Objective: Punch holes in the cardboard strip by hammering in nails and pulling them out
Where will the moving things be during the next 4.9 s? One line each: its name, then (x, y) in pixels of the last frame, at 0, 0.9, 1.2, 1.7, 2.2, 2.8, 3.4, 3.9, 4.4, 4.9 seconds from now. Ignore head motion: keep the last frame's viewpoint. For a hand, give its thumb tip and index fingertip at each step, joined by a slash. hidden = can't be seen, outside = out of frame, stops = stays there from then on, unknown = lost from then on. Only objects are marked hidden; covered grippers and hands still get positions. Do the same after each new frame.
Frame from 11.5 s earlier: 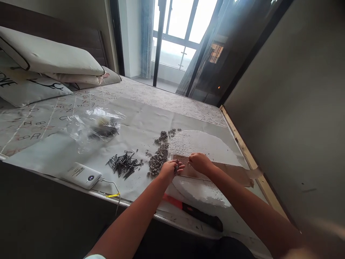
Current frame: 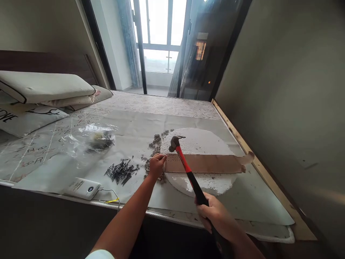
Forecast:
claw hammer with red and black handle: (190, 175) (186, 179) (184, 179) (184, 179) (188, 174) (182, 179) (188, 175) (183, 179) (183, 180) (187, 177)
right hand: (198, 209)/(198, 206) (195, 214)/(190, 209) (194, 212)/(190, 208) (193, 213)/(188, 208) (195, 213)/(190, 205) (193, 213)/(188, 206) (195, 211)/(190, 205) (192, 213)/(188, 207) stops

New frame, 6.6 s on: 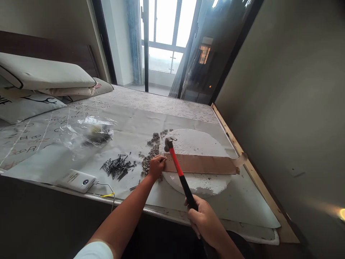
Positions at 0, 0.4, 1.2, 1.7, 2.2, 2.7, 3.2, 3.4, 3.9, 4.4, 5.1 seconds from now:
claw hammer with red and black handle: (182, 178) (181, 179) (180, 182) (186, 187) (189, 184) (190, 183) (193, 179) (191, 179) (191, 178) (188, 178) (186, 180)
dark metal nail: hidden hidden hidden hidden hidden (163, 155) (167, 156) (167, 156) (167, 158) stops
left hand: (166, 159)/(167, 162) (165, 161)/(167, 162) (149, 159)/(150, 157) unknown
right hand: (188, 214)/(185, 209) (187, 213)/(184, 207) (186, 215)/(183, 210) (190, 216)/(187, 210) (194, 215)/(191, 208) (196, 214)/(191, 207) (199, 210)/(195, 206) (198, 211)/(195, 206) (199, 213)/(193, 206) (195, 212)/(190, 206) (192, 215)/(189, 210)

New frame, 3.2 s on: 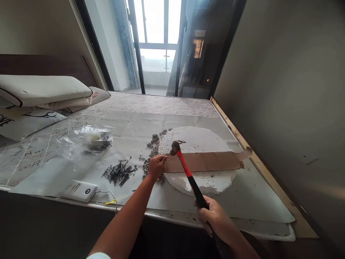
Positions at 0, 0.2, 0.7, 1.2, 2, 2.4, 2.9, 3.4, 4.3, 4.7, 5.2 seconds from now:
claw hammer with red and black handle: (191, 180) (190, 180) (189, 179) (186, 179) (183, 182) (180, 185) (181, 185) (180, 184) (189, 188) (190, 188) (190, 185)
left hand: (167, 156)/(167, 162) (167, 157)/(167, 162) (168, 158)/(168, 163) (167, 159)/(167, 166) (167, 161)/(169, 164) (166, 162)/(168, 164) (165, 163)/(164, 158) (158, 161)/(159, 158) (137, 194)/(137, 193) (142, 191)/(139, 190) (153, 163)/(153, 163)
right hand: (199, 212)/(196, 208) (199, 213)/(195, 208) (198, 216)/(193, 209) (195, 215)/(190, 208) (192, 219)/(188, 213) (191, 219)/(188, 213) (191, 220)/(188, 215) (191, 219)/(187, 213) (195, 217)/(191, 211) (196, 216)/(192, 210) (196, 213)/(192, 206)

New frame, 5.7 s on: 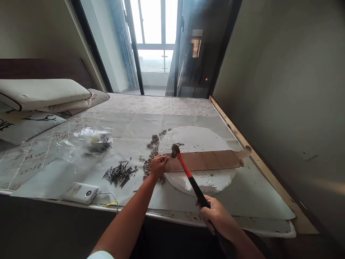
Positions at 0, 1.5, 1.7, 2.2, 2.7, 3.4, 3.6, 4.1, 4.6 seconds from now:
claw hammer with red and black handle: (192, 180) (190, 178) (189, 180) (187, 181) (184, 183) (190, 183) (192, 185) (189, 182) (191, 182)
left hand: (169, 157)/(169, 161) (169, 160)/(170, 163) (169, 160)/(170, 164) (169, 162)/(170, 164) (161, 163)/(162, 162) (142, 167)/(144, 166) (135, 187)/(137, 186) (136, 191)/(136, 192) (147, 166)/(148, 165)
right hand: (201, 212)/(197, 206) (197, 215)/(194, 211) (197, 215)/(194, 210) (195, 218)/(191, 213) (195, 216)/(190, 211) (195, 215)/(192, 211) (197, 214)/(194, 208) (196, 208)/(192, 202) (197, 209)/(194, 203)

